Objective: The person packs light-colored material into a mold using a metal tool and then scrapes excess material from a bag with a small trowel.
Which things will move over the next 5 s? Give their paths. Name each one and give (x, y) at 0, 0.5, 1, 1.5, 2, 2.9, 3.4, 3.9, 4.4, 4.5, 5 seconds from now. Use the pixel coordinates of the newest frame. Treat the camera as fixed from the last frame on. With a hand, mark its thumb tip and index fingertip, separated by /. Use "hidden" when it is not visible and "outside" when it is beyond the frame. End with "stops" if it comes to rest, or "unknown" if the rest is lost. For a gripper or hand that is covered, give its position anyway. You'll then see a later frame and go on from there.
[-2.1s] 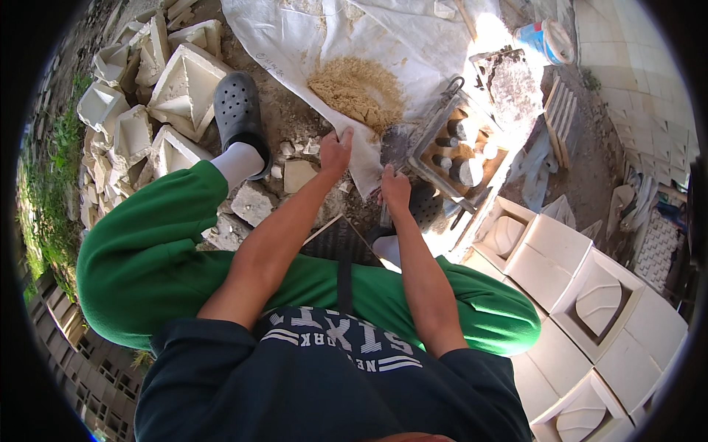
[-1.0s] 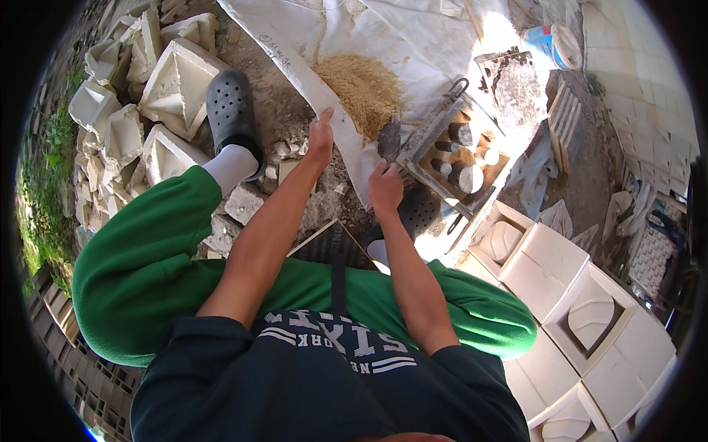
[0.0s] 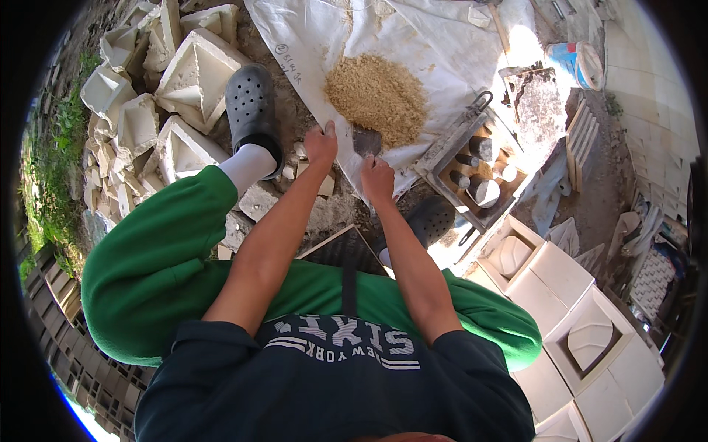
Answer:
small metal trowel: (367, 145) (376, 133) (385, 113) (415, 118) (399, 112) (407, 87) (381, 71) (372, 94) (350, 110) (354, 106) (426, 115)
white woven sack: (389, 55) (389, 55) (391, 56) (387, 52) (389, 51) (386, 49) (386, 49) (392, 49) (392, 50) (395, 49) (399, 41)
left hand: (332, 122)/(327, 131) (335, 120)/(331, 130) (336, 115)/(338, 123) (335, 113)/(336, 118) (336, 106)/(336, 106) (327, 104)/(328, 102) (324, 96)/(327, 96) (327, 97)/(333, 99) (329, 107)/(334, 110) (331, 110)/(335, 113) (350, 100)/(358, 106)
right hand: (369, 156)/(368, 168) (376, 138)/(375, 148) (376, 140)/(385, 141) (398, 140)/(400, 144) (392, 122)/(395, 127) (404, 110)/(407, 116) (402, 91)/(407, 89) (367, 132)/(378, 128) (358, 140)/(368, 137) (358, 143)/(367, 141) (409, 139)/(409, 143)

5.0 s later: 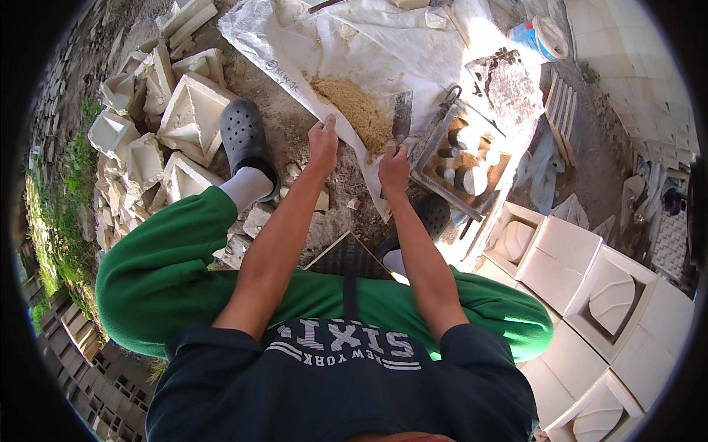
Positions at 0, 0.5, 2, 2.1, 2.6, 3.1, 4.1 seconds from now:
small metal trowel: (402, 119) (406, 159) (375, 134) (373, 126) (386, 73) (357, 66) (349, 98)
white woven sack: (363, 57) (360, 61) (352, 67) stops
pile of tan sandy material: (356, 110) (356, 110) (344, 107) (341, 107) (353, 112) (350, 114) (345, 127)
left hand: (330, 118)/(338, 123) (339, 143)/(336, 149) (317, 138)/(320, 140) (312, 133)/(316, 134) (319, 133)/(313, 127) (307, 124)/(305, 123) (307, 129)/(308, 127)
right hand: (389, 145)/(392, 149) (394, 171)/(394, 175) (367, 158)/(370, 163) (371, 154)/(374, 158) (396, 91)/(400, 96) (377, 76)/(381, 79) (371, 100)/(380, 102)

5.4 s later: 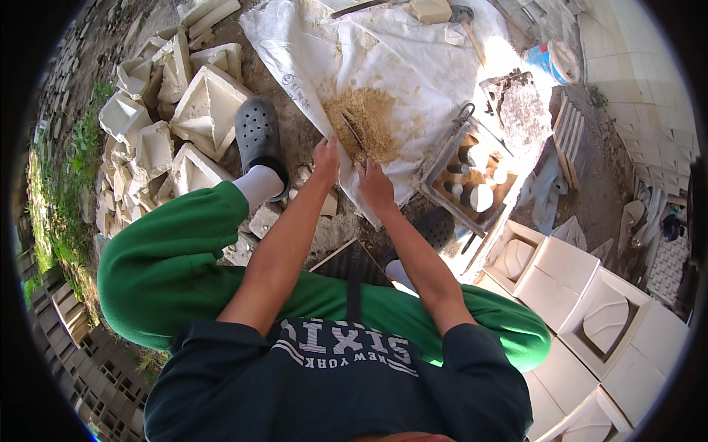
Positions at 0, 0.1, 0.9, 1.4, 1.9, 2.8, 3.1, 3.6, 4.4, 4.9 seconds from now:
small metal trowel: (355, 135) (358, 141) (386, 169) (379, 159) (391, 136) (373, 101) (363, 117) (360, 137) (345, 122) (414, 124)
white woven sack: (379, 73) (381, 76) (386, 78) (388, 80) (390, 81) (386, 86) (386, 85) (385, 78) stops
left hand: (333, 135)/(341, 138) (332, 137)/(340, 139) (337, 134)/(342, 143) (337, 136)/(345, 146) (333, 132)/(337, 136) (330, 135)/(338, 144) (329, 133)/(337, 137) (328, 135)/(335, 136) (339, 153)/(339, 148) (356, 146)/(355, 150)
right hand: (361, 165)/(371, 159) (360, 173)/(371, 163) (389, 190)/(383, 196) (380, 163)/(373, 173) (389, 155)/(389, 159) (390, 112)/(394, 116) (383, 136)/(389, 134) (359, 167)/(369, 164) (353, 148)/(364, 150) (403, 149)/(404, 157)

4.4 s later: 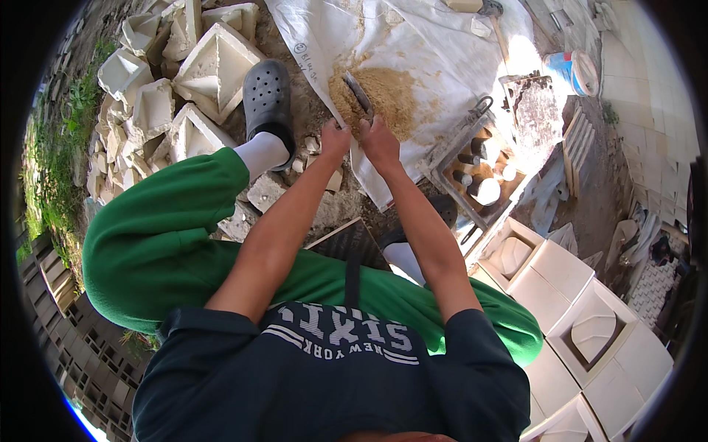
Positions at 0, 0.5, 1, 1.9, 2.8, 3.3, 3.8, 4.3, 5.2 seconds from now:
small metal trowel: (360, 96) (431, 108) (417, 141) (370, 111) (426, 83) (380, 103) (397, 115) (420, 126) (410, 93)
pile of tan sandy material: (374, 101) (388, 99) (388, 99) (380, 93) (386, 96) (382, 95) (373, 94) (394, 92) (375, 95)
left hand: (349, 126)/(348, 122) (369, 121)/(366, 126) (355, 120)/(352, 125) (347, 111)/(353, 114) (357, 105)/(365, 112) (347, 111)/(353, 116) (345, 116)/(346, 125) (349, 116)/(350, 126) (330, 100)/(333, 104)
right hand: (365, 123)/(375, 126) (416, 131)/(416, 140) (404, 153)/(396, 159) (378, 143)/(387, 139) (430, 105)/(430, 111) (385, 132)/(393, 131) (388, 142)/(392, 147) (409, 141)/(406, 149) (419, 113)/(420, 121)

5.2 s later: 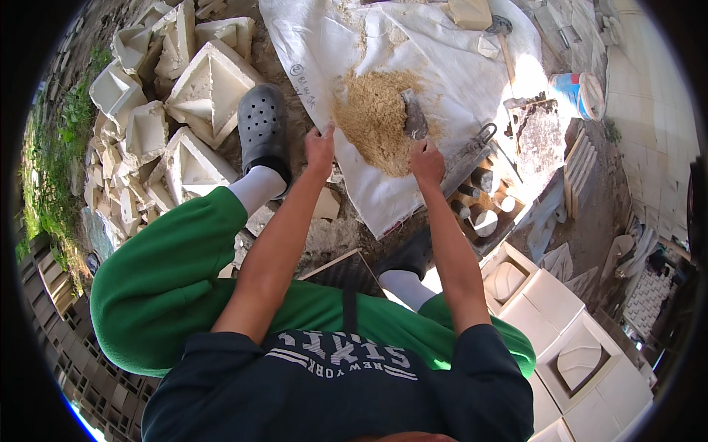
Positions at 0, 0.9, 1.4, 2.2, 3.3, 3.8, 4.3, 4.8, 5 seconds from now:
small metal trowel: (415, 116) (387, 64) (389, 102) (363, 127) (440, 141) (426, 101) (387, 114) (375, 134) (365, 134)
pile of tan sandy material: (378, 118) (382, 124) (382, 131) (390, 127) (379, 118) (375, 117) (371, 119) (383, 122) (382, 123)
left hand: (331, 123)/(334, 126) (335, 117)/(338, 120) (337, 124)/(343, 125) (345, 132)/(351, 135) (346, 142)/(348, 144) (346, 137)/(347, 137) (347, 136)/(351, 138) (350, 151)/(352, 148) (345, 153)/(349, 150)
right hand: (423, 139)/(423, 146) (409, 79)/(412, 83) (409, 115)/(415, 115) (369, 155)/(373, 163) (420, 153)/(414, 160) (420, 123)/(420, 129) (389, 141)/(398, 144) (377, 163)/(384, 163) (366, 163)/(374, 162)

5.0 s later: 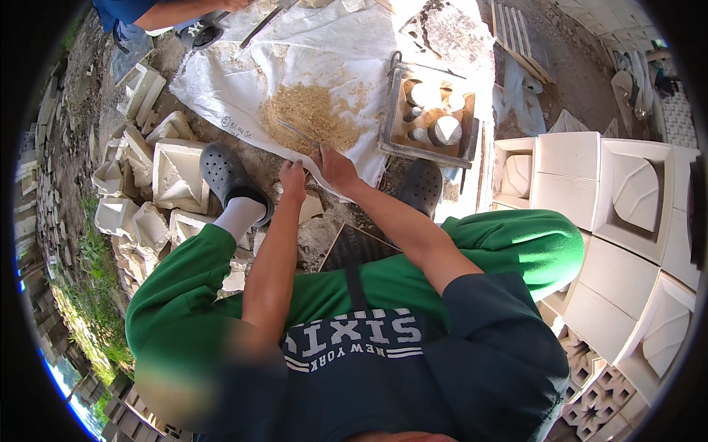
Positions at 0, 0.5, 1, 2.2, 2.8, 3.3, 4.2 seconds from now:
small metal trowel: (301, 135) (304, 140) (342, 121) (323, 129) (323, 124) (338, 141) (337, 123)
left hand: (301, 160)/(303, 156) (275, 148)/(271, 144) (224, 76)/(224, 68) (248, 91)/(248, 79) (281, 119)/(274, 107) (284, 117)/(279, 107) (297, 128)/(286, 109)
right hand: (314, 155)/(324, 151) (313, 161)/(324, 157) (338, 143)/(348, 142) (333, 148)/(344, 144) (326, 146)/(339, 149) (326, 169)/(344, 165) (334, 156)/(348, 153)

